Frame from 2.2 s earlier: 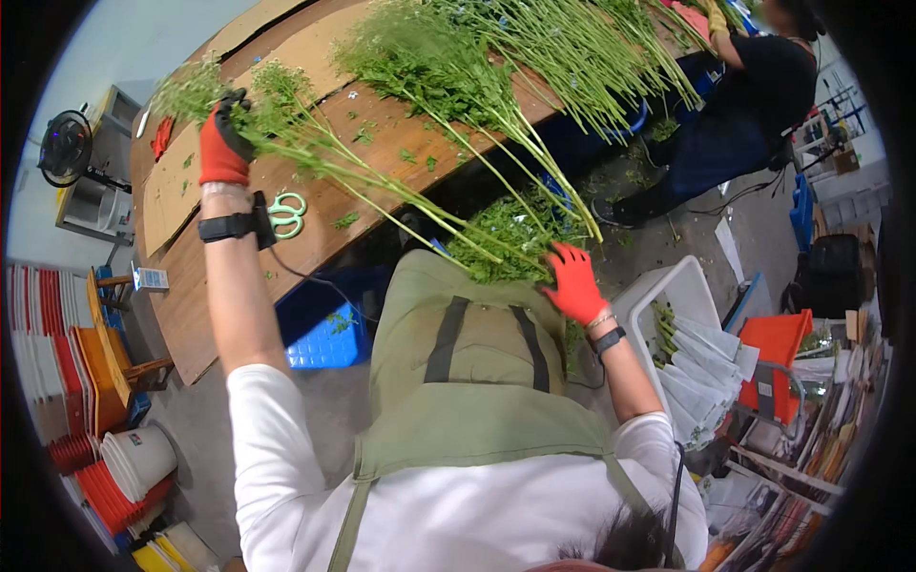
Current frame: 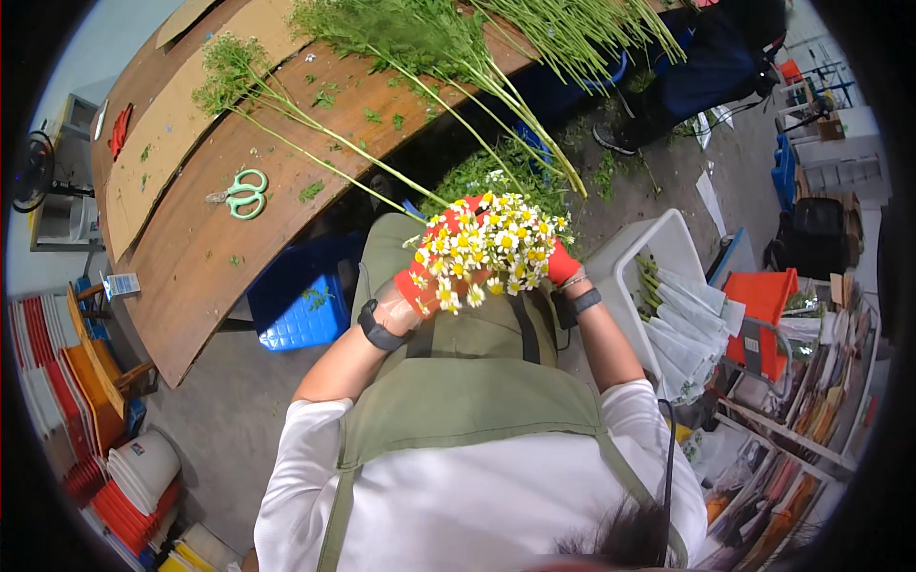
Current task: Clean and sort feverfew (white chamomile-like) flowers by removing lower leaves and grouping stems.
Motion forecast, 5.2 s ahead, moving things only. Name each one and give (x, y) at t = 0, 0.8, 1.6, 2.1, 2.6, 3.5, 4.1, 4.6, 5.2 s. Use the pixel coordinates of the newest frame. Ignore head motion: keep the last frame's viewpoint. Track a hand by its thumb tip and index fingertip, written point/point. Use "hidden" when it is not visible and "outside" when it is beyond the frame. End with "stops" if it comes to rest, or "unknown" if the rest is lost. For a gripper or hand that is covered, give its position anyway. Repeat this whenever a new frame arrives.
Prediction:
feverfew stem with white blooms: (494, 246) (483, 249) (482, 244) (457, 229) (460, 262) (480, 302) (481, 312) (462, 324) (440, 239)
left hand: (483, 254)/(493, 213) (471, 266)/(472, 221) (457, 252)/(470, 216) (444, 247)/(445, 216) (443, 250)/(465, 207) (483, 283)/(508, 253) (477, 278)/(514, 268) (494, 283)/(517, 260) (443, 257)/(447, 228)
right hand: (519, 250)/(513, 222) (526, 249)/(522, 204) (562, 242)/(535, 176) (539, 236)/(530, 189) (503, 285)/(502, 234) (564, 261)/(569, 197) (545, 289)/(533, 252) (497, 313)/(471, 291) (565, 237)/(553, 191)

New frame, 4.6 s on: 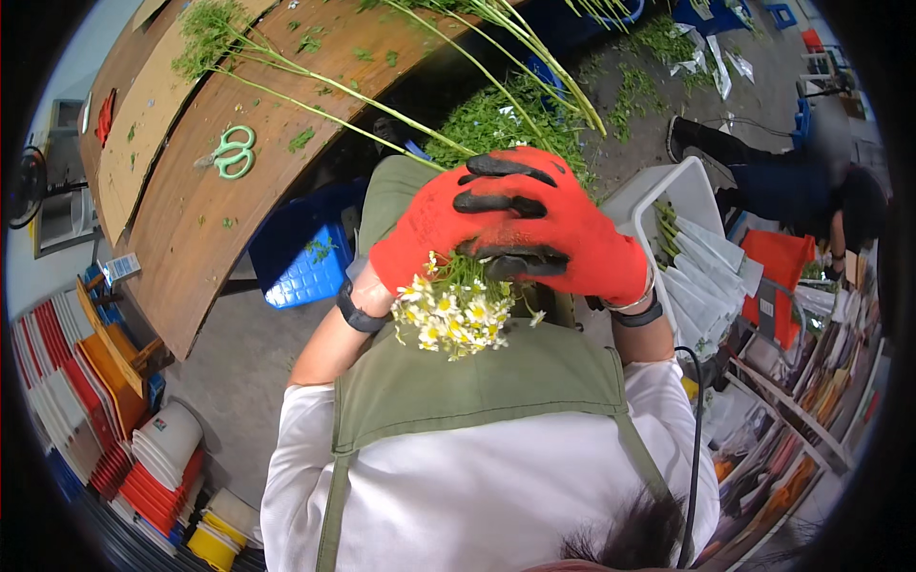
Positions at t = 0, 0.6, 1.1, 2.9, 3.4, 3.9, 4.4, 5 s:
feverfew stem with white blooms: (465, 283) (440, 181) (443, 171) (448, 153) (460, 131) (519, 165) (514, 160) (505, 170)
left hand: (503, 232)/(530, 205) (446, 201)/(448, 168) (453, 193)/(449, 165) (424, 169)/(433, 147) (435, 175)/(416, 138) (496, 199)/(489, 154) (498, 200)/(498, 156) (505, 185)/(506, 149)
right hand: (507, 269)/(474, 245) (589, 179)/(573, 123) (523, 195)/(523, 139) (541, 180)/(524, 143) (532, 177)/(519, 152) (538, 177)/(527, 159) (538, 180)/(529, 156) (537, 195)/(545, 127)

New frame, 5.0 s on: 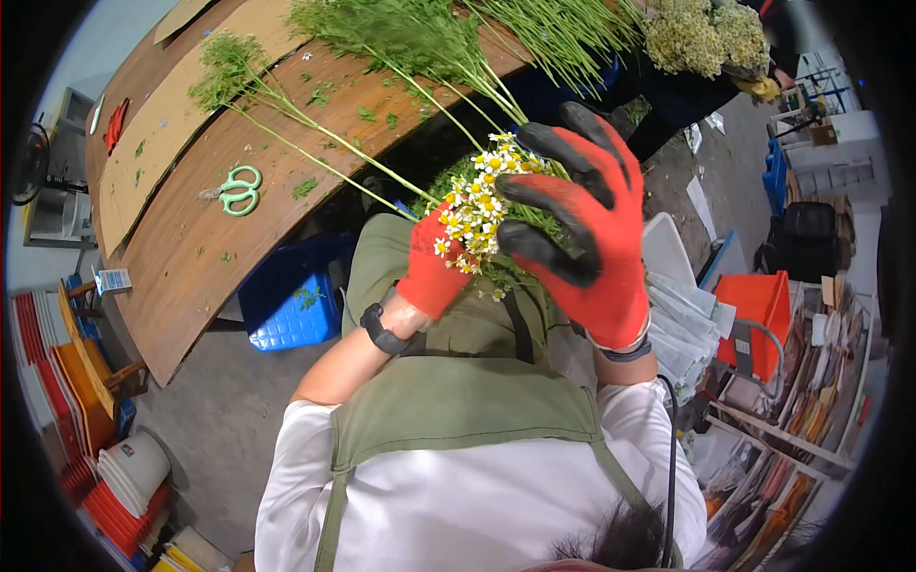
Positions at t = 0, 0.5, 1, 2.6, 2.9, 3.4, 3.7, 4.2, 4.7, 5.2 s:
feverfew stem with white blooms: (490, 222) (482, 222) (503, 233) (463, 280) (454, 275) (445, 269) (442, 247) (431, 221) (428, 208) (428, 199)
left hand: (488, 238)/(489, 207) (483, 236)/(482, 211) (479, 237)/(474, 213) (447, 248)/(456, 233) (435, 252)/(448, 239) (434, 271)/(431, 227) (431, 265)/(430, 228) (411, 268)/(426, 239) (401, 213)/(392, 200) (397, 207)/(383, 196)
right hand: (515, 235)/(522, 186) (500, 226)/(509, 186) (576, 220)/(587, 171) (568, 209)/(558, 164) (505, 255)/(499, 211) (485, 263)/(482, 229) (486, 255)/(480, 212) (515, 237)/(513, 200) (518, 247)/(514, 232) (516, 256)/(514, 235)

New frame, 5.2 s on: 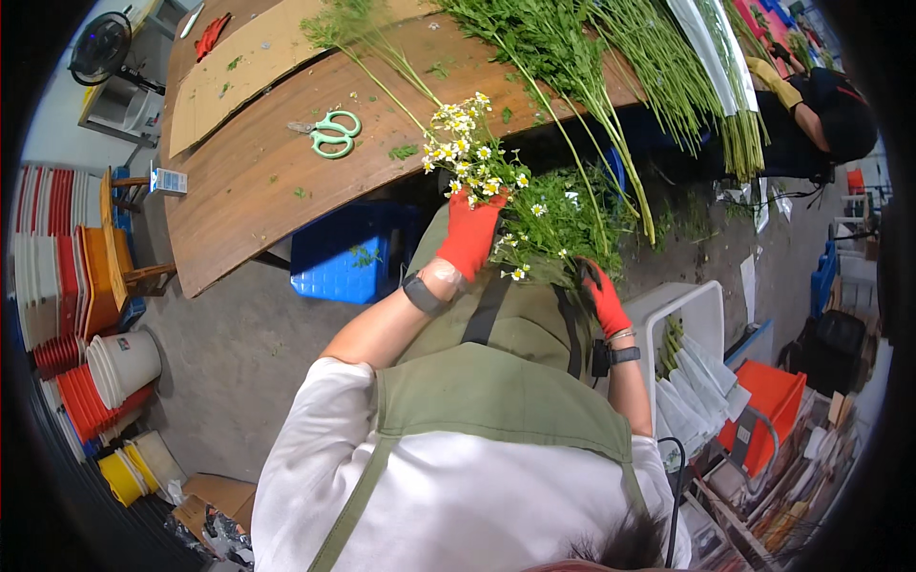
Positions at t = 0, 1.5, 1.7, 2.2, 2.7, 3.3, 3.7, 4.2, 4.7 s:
feverfew stem with white blooms: (522, 200) (562, 217) (560, 206) (559, 213) (578, 212) (376, 98) (418, 44) (393, 102) (393, 102)
leafy feverfew stem: (538, 93) (538, 93) (538, 93) (538, 93) (538, 93) (538, 93) (538, 93) (538, 93) (504, 95)
left hand: (496, 199)/(483, 184) (539, 228)/(527, 200) (549, 235)/(546, 205) (551, 230)/(553, 207) (543, 231)/(544, 214) (263, 78)/(275, 72) (179, 180)/(181, 166) (333, 139)/(338, 130) (467, 77)/(490, 92)
right hand: (584, 280)/(587, 260) (584, 240)/(596, 204) (569, 242)/(574, 200) (547, 231)/(543, 198) (661, 256)/(655, 182) (576, 258)/(573, 227) (535, 181)/(533, 157) (557, 154)/(586, 135) (580, 240)/(579, 220)

